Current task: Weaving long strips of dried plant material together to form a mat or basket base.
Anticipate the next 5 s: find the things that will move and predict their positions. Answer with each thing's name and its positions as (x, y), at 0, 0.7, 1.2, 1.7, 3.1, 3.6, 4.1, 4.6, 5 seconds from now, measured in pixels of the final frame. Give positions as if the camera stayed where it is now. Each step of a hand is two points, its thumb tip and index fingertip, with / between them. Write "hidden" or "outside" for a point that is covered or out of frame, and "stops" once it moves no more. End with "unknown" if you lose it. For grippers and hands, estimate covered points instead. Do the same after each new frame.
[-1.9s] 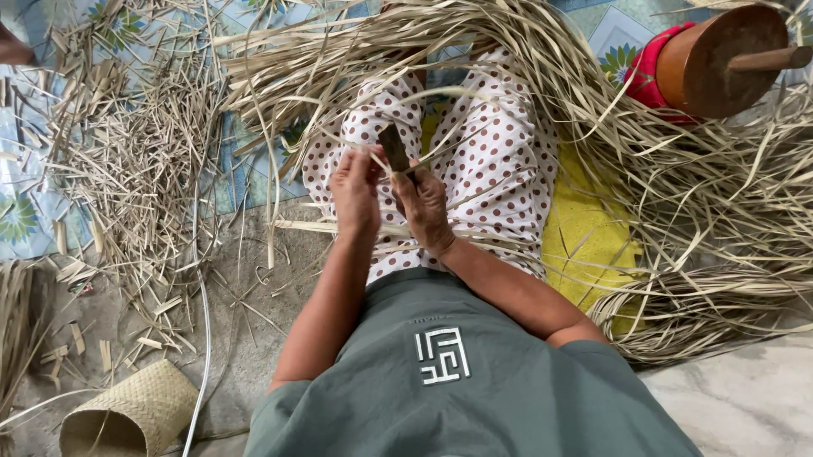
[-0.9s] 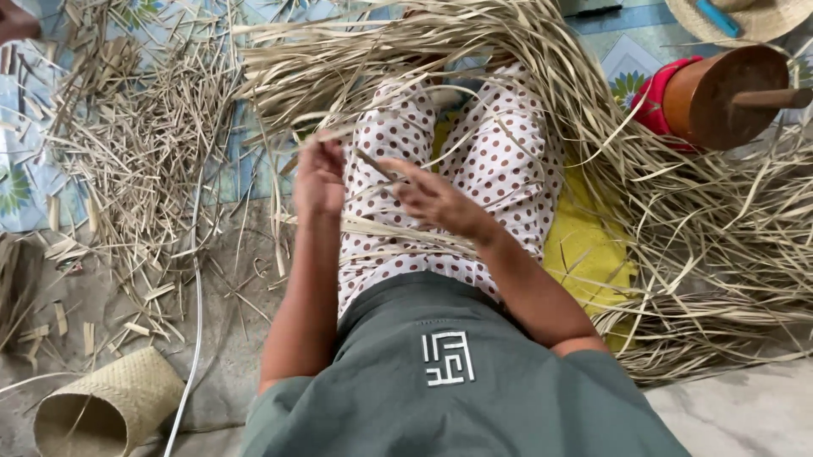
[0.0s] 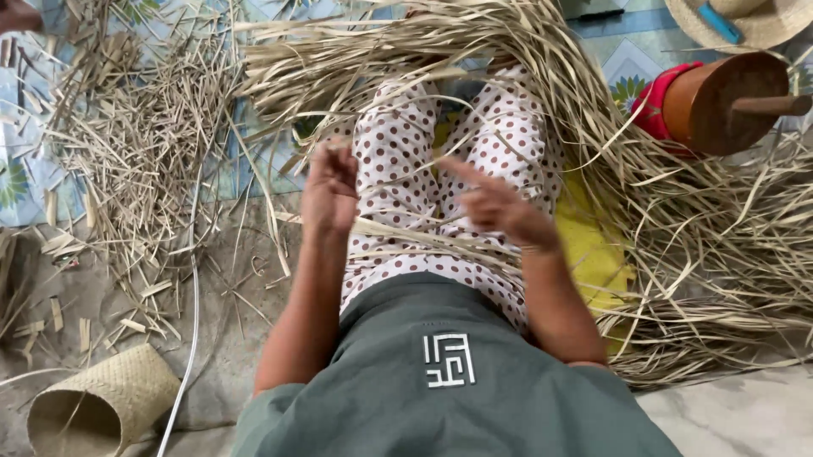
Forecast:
flat bamboo scraper stick: (473, 180) (626, 145) (550, 150) (567, 172) (613, 40) (356, 140) (369, 124) (381, 109) (390, 98)
split dried leaf strips: (387, 137) (396, 142) (252, 178) (250, 199) hidden hidden hidden hidden hidden
split dried leaf strips: hidden hidden hidden hidden (418, 91) (320, 154) (646, 144) (448, 104) (436, 126)
left hand: (315, 151)/(330, 150) (287, 152)/(296, 153) (316, 199)/(321, 196) (241, 224)/(258, 255) (251, 242)/(261, 242) (311, 215)/(322, 216) (478, 159)/(484, 167) (416, 120)/(412, 100) (394, 133)/(379, 114)
right hand: (476, 197)/(447, 155) (668, 123)/(634, 120) (532, 147)/(512, 140) (566, 153)/(549, 156) outside/(617, 2) (372, 164)/(364, 182) outside (455, 185)/(463, 188) (405, 118)/(382, 130)

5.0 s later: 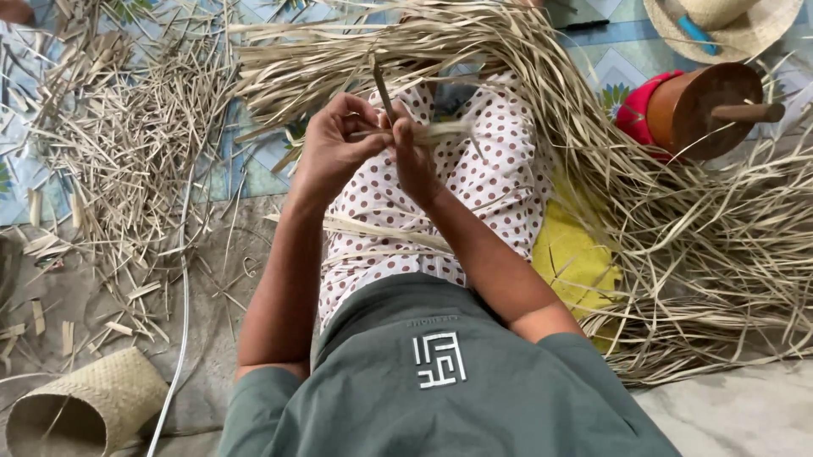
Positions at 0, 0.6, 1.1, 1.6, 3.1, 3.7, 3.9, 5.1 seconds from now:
flat bamboo scraper stick: (386, 102) (338, 145) (332, 159) (347, 167) (377, 151) (382, 150) (385, 150) (378, 133)
split dried leaf strips: (432, 131) (420, 174) (429, 179) (428, 176) (382, 179) (352, 172) (339, 171) (346, 139)
left hand: (390, 136)/(375, 116) (342, 131)/(345, 132) (311, 128)/(327, 132) (273, 130)/(292, 134) (298, 121)/(316, 124) (195, 133)/(215, 135) (157, 138)/(178, 137) (368, 143)/(379, 143)
right hand: (402, 121)/(377, 132) (340, 154)/(346, 153) (345, 164)/(350, 172) (363, 170)/(358, 193) (388, 164)/(373, 161) (401, 154)/(380, 186) (401, 152)/(381, 188) (388, 148)/(376, 159)

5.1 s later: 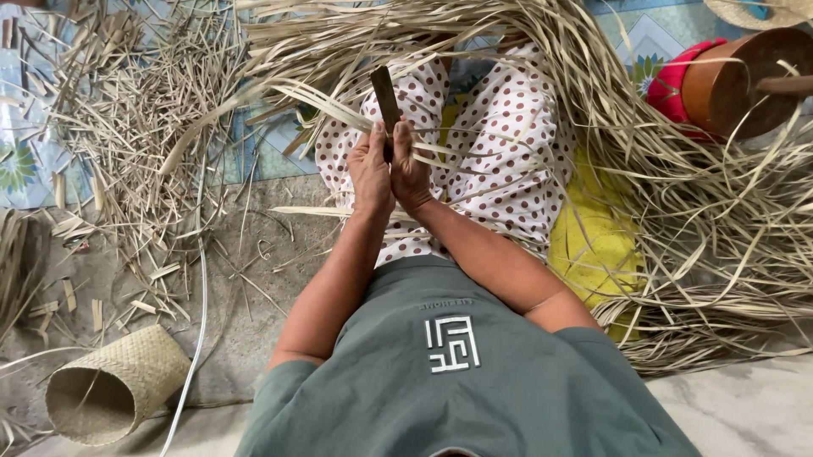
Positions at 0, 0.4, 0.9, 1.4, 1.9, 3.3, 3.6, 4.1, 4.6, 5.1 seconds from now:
flat bamboo scraper stick: (389, 114) (381, 128) (391, 140) (431, 96) (408, 110) (444, 96) (453, 98) (442, 101) (403, 122) (390, 141)
split dried leaf strips: (356, 121) (344, 129) (330, 143) (386, 116) (374, 117) (411, 123) (415, 123) (407, 124) (380, 117) (352, 140)
left hand: (379, 125)/(390, 125) (333, 115)/(349, 119) (269, 110)/(285, 113) (331, 122)/(374, 129) (376, 125)/(395, 132) (428, 131)/(438, 118) (419, 133)/(422, 138) (423, 124)/(431, 128) (385, 119)/(390, 126) (314, 104)/(321, 108)
right hand: (399, 130)/(387, 142) (396, 146)/(387, 146) (407, 144)/(387, 188) (442, 106)/(415, 131) (410, 127)/(402, 129) (457, 108)/(427, 139) (454, 114)/(431, 141) (433, 123)/(419, 142) (413, 135)/(404, 146) (402, 150)/(387, 156)

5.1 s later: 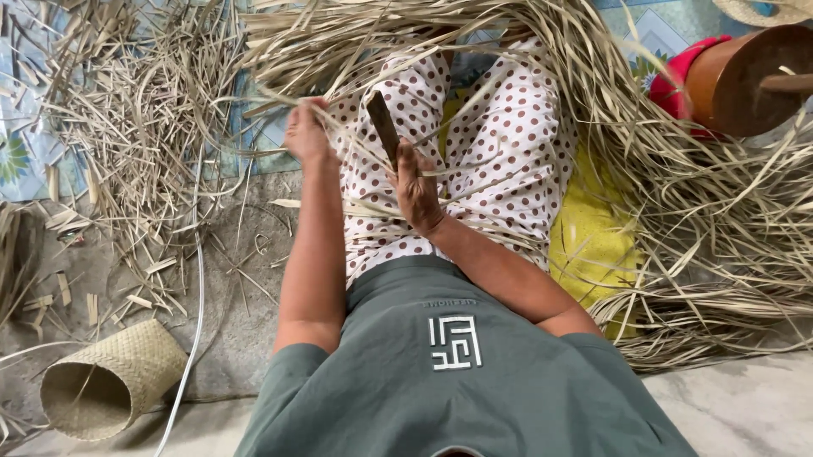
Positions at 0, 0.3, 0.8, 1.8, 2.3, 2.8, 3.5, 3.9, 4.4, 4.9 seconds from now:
flat bamboo scraper stick: (387, 137) (420, 112) (426, 102) (423, 129) (432, 105) (416, 115) (418, 136) (528, 88) (573, 47) hidden
split dried leaf strips: (349, 137) (358, 137) (375, 139) (340, 133) (381, 137) (382, 134) (315, 145) (251, 120) (310, 68) (263, 106)
left hand: (311, 101)/(318, 104) (273, 103)/(298, 99) (370, 135)/(389, 128) (263, 109)/(284, 127) (370, 142)/(390, 121) (348, 129)/(367, 126) (209, 137)/(225, 136) (196, 138)/(204, 133) (211, 103)/(218, 106) (323, 112)/(344, 122)
right hand: (400, 147)/(385, 153) (433, 117)/(410, 145) (432, 116)/(412, 131) (436, 118)/(421, 158) (441, 119)/(418, 135) (433, 122)/(412, 154) (429, 120)/(417, 157) (539, 80)/(495, 98) (548, 66)/(551, 66) unknown

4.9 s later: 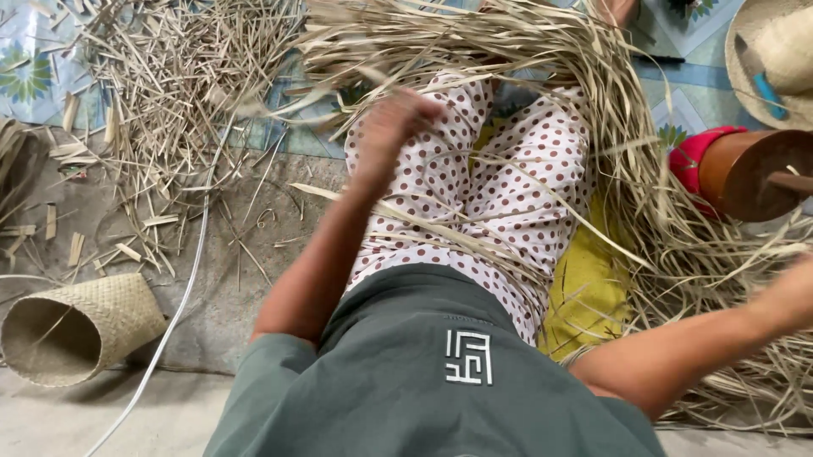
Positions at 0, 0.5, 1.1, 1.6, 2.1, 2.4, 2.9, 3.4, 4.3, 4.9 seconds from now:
flat bamboo scraper stick: hidden hidden (658, 158) (482, 151) (625, 77) hidden hidden hidden (500, 101) (509, 111)
split dried leaf strips: hidden hidden (378, 96) (389, 82) (497, 117) (331, 55) (593, 67) (714, 231) (540, 154) (546, 155)
left hand: (418, 100)/(431, 115) (461, 210)/(470, 198) (344, 116)/(346, 113) (400, 149)/(416, 144) (381, 212)/(397, 209) (313, 193)/(342, 190) (437, 194)/(436, 200) (579, 153)/(581, 146) (488, 127)/(488, 115) (486, 120)/(497, 120)

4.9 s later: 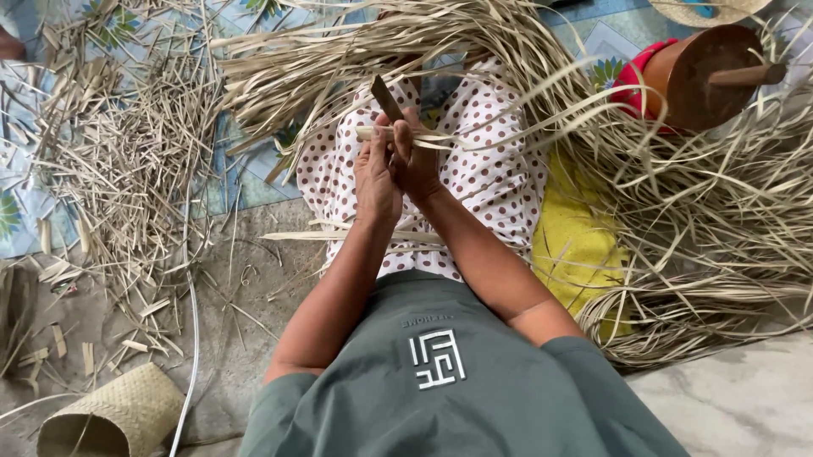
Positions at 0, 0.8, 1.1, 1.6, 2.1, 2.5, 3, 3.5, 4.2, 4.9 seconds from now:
flat bamboo scraper stick: (393, 112) (380, 145) (398, 165) (417, 142) (342, 135) (334, 167) (383, 189) (413, 196) (401, 143) (384, 129)
split dried leaf strips: (445, 140) (444, 186) (443, 183) (427, 129) (415, 173) (408, 172) (386, 201) (381, 200) (361, 138) (342, 142)
left hand: (374, 127)/(388, 123) (348, 104)/(362, 121) (304, 109)/(322, 115) (305, 103)/(326, 102) (321, 131)/(335, 132) (295, 129)/(313, 135) (240, 144)/(265, 150) (177, 165)/(206, 166) (103, 190)/(141, 150) (368, 134)/(384, 143)
right hand: (383, 125)/(386, 141) (396, 151)/(391, 169) (409, 170)/(391, 178) (409, 156)/(415, 141) (345, 148)/(355, 154) (347, 168)/(356, 188) (396, 176)/(378, 213) (427, 174)/(411, 214) (409, 126)/(397, 139) (390, 156)/(414, 125)

